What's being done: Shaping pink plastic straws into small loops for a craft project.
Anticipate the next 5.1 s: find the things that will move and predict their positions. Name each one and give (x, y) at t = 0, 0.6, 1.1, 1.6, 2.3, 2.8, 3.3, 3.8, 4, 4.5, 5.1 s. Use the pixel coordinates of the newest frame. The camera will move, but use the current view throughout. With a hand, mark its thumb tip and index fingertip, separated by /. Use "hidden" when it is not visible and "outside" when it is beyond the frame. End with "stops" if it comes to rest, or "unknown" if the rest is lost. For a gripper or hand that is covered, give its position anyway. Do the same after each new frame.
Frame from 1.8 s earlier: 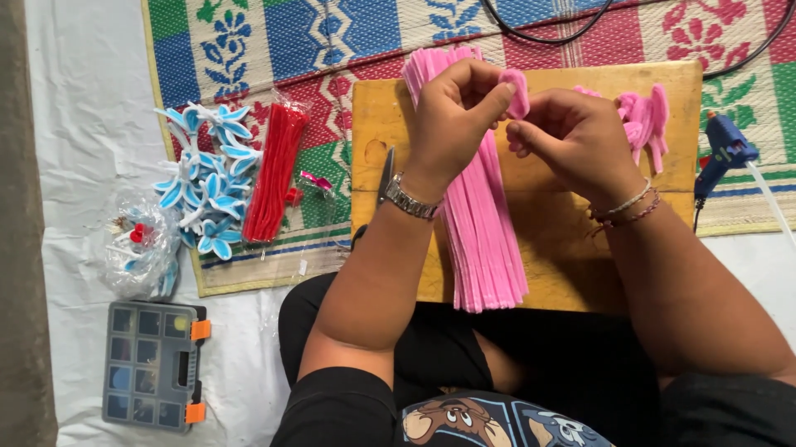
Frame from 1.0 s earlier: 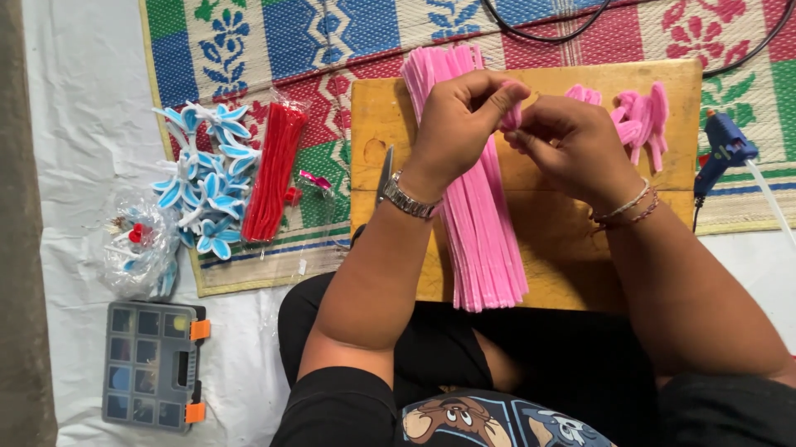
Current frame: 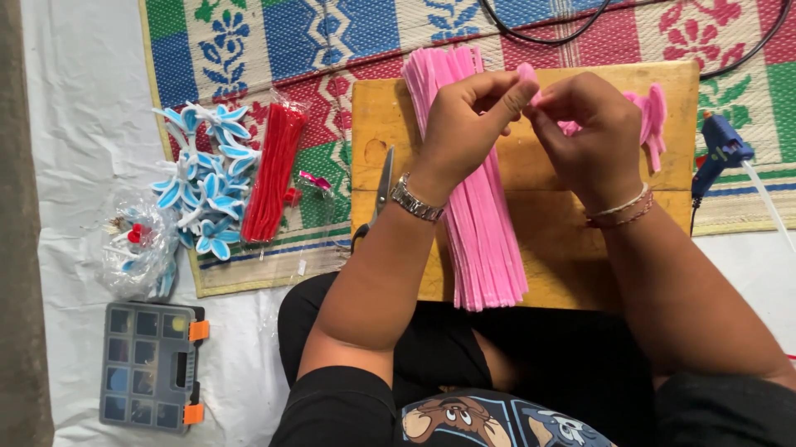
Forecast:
pink pipe cleaner loop: (526, 84) (526, 81) (541, 115) (605, 115) (610, 138) (610, 138) hidden hidden hidden hidden hidden
pink pipe cleaner: hidden hidden hidden hidden hidden (496, 112) (535, 108) (597, 86) (630, 106) (609, 92) (597, 99)
left hand: (530, 92)/(530, 85) (518, 86)/(521, 76) (538, 115)/(538, 90) (462, 61)/(476, 73) (448, 58)/(471, 80) (467, 65)/(476, 84) (435, 62)/(452, 41) (521, 99)/(526, 86) (523, 103)/(532, 91) (487, 78)/(539, 81) (534, 110)/(554, 86)
right hand: (530, 107)/(544, 108) (531, 110)/(538, 107) (551, 114)/(550, 101) (620, 99)/(624, 102) (494, 177)/(500, 175) (496, 168)/(486, 159) (557, 111)/(550, 106) (552, 80)/(557, 60) (555, 89)/(549, 93) (550, 85)/(558, 86) (544, 94)/(555, 93)

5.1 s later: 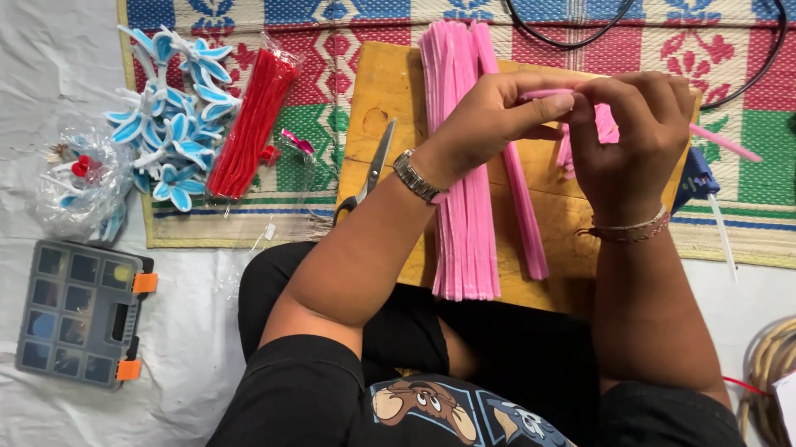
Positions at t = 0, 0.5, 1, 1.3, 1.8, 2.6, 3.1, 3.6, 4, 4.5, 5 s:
pink pipe cleaner: (628, 107) (602, 98) (598, 94) (594, 97) (590, 92) (566, 91) (566, 84) (581, 90) (578, 114) (572, 107) (570, 112)
left hand: (566, 105)/(586, 84) (559, 98)/(585, 84) (566, 106)/(590, 87) (570, 112)/(591, 89) (570, 108)/(589, 87) (556, 98)/(558, 93) (548, 85)/(548, 80) (555, 96)/(567, 61) (565, 119)/(568, 128) (561, 121)/(564, 121) (566, 130)/(572, 130)
right hand: (573, 90)/(586, 91) (600, 95)/(602, 90) (603, 99)/(605, 96) (608, 96)/(608, 98) (599, 83)/(602, 78) (572, 100)/(572, 89) (577, 92)/(578, 78) (598, 74)/(594, 77) (575, 88)/(573, 107) (584, 87)/(583, 94) (571, 96)/(575, 102)

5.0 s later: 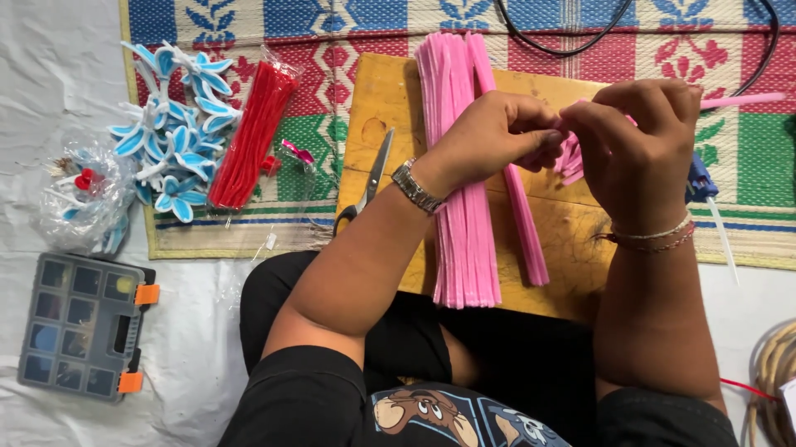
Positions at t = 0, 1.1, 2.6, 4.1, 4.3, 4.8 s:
pink pipe cleaner: (563, 123) (558, 103) (553, 94) (550, 133) (553, 132) (555, 122)
left hand: (560, 140)/(565, 140) (555, 117)/(559, 110) (535, 87)/(538, 75) (542, 148)/(549, 139) (545, 148)/(548, 146) (549, 135)/(556, 130)
right hand: (564, 107)/(568, 113) (571, 103)/(577, 104) (580, 95)/(577, 90) (552, 109)/(563, 121) (554, 107)/(565, 119) (565, 112)/(570, 120)

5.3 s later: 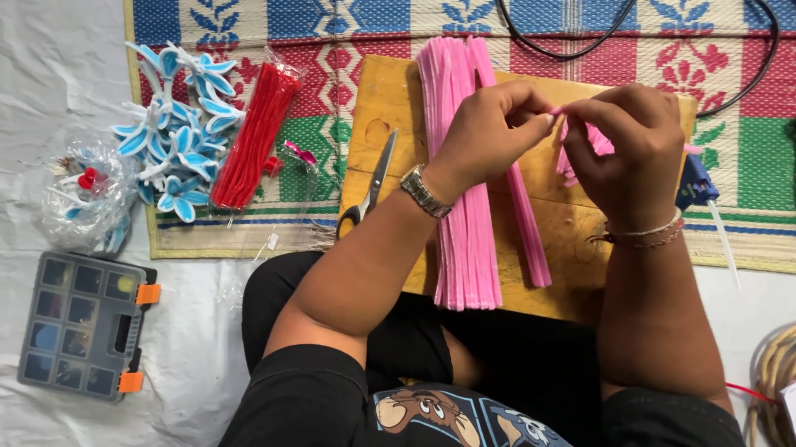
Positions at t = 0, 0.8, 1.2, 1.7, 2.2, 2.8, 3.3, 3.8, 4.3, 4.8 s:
pink pipe cleaner: (556, 112) (563, 113) (567, 106) (566, 102) (563, 99) (568, 97) (562, 107) (557, 104) (561, 134) (564, 132)
left hand: (547, 124)/(549, 120) (555, 121)/(559, 124) (558, 121)/(569, 112) (560, 117)/(567, 105) (558, 111)/(567, 101) (558, 104)/(565, 98) (555, 102)/(552, 107) (546, 99)/(536, 106) (563, 136)/(541, 162) (565, 143)/(554, 157)
right hand: (575, 116)/(568, 112) (571, 107)/(578, 116) (573, 107)/(573, 106) (575, 106)/(579, 95) (575, 104)/(573, 95) (567, 106)/(580, 104) (558, 109)/(562, 115) (564, 114)/(567, 114) (580, 104)/(574, 125) (572, 103)/(569, 116)

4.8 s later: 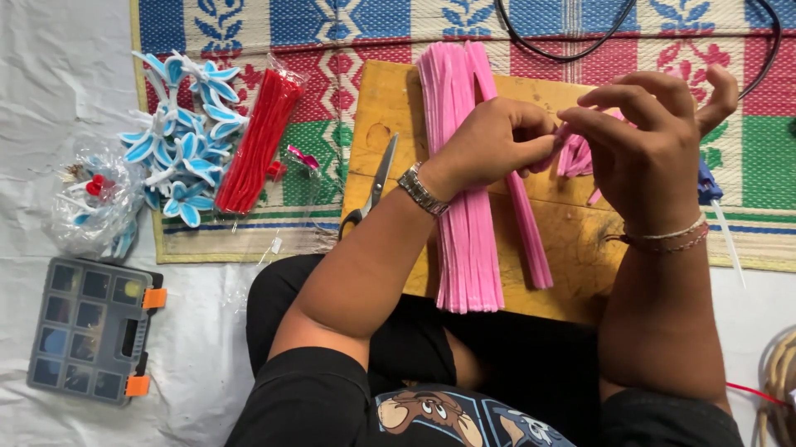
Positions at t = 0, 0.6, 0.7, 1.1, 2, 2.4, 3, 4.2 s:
pink pipe cleaner: (558, 137) (556, 134) (558, 132) (568, 121) (555, 111) (556, 115) (570, 103) (558, 121)
left hand: (559, 147)/(549, 161) (561, 139)/(552, 153) (559, 134)/(555, 148) (558, 128)/(558, 137) (554, 111)/(559, 106) stops
right hand: (566, 109)/(563, 121) (561, 110)/(569, 126) (564, 104)/(576, 121) (565, 114)/(580, 129) (558, 130)/(564, 102) (560, 124)/(566, 120) stops

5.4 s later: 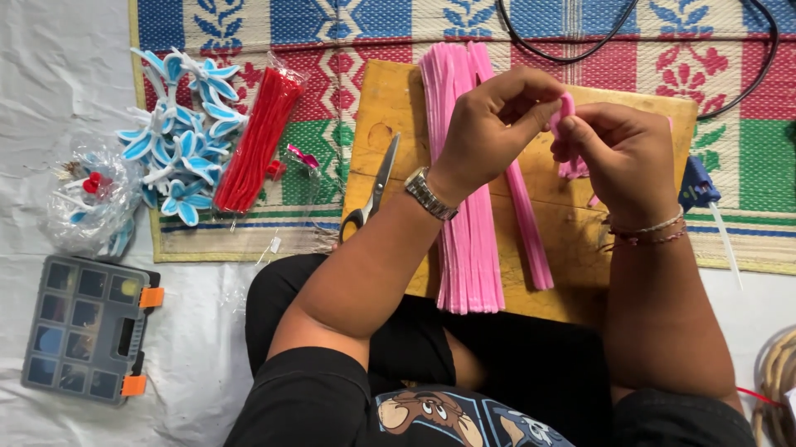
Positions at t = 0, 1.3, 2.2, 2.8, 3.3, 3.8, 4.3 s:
pink pipe cleaner: (565, 114) (553, 118) (553, 118) (555, 125) (550, 118) (546, 109) (525, 108)
left hand: (559, 110)/(564, 96) (554, 102)/(549, 104) (551, 108)/(549, 109) (555, 112)/(550, 112) (550, 104)/(541, 110) (545, 96)/(535, 103) (525, 85)/(525, 87)
right hand: (567, 123)/(558, 120) (558, 127)/(556, 119) (585, 104)/(577, 98) (571, 108)/(555, 104) (563, 114)/(554, 115) (539, 139)/(541, 96) (524, 156)/(524, 109)

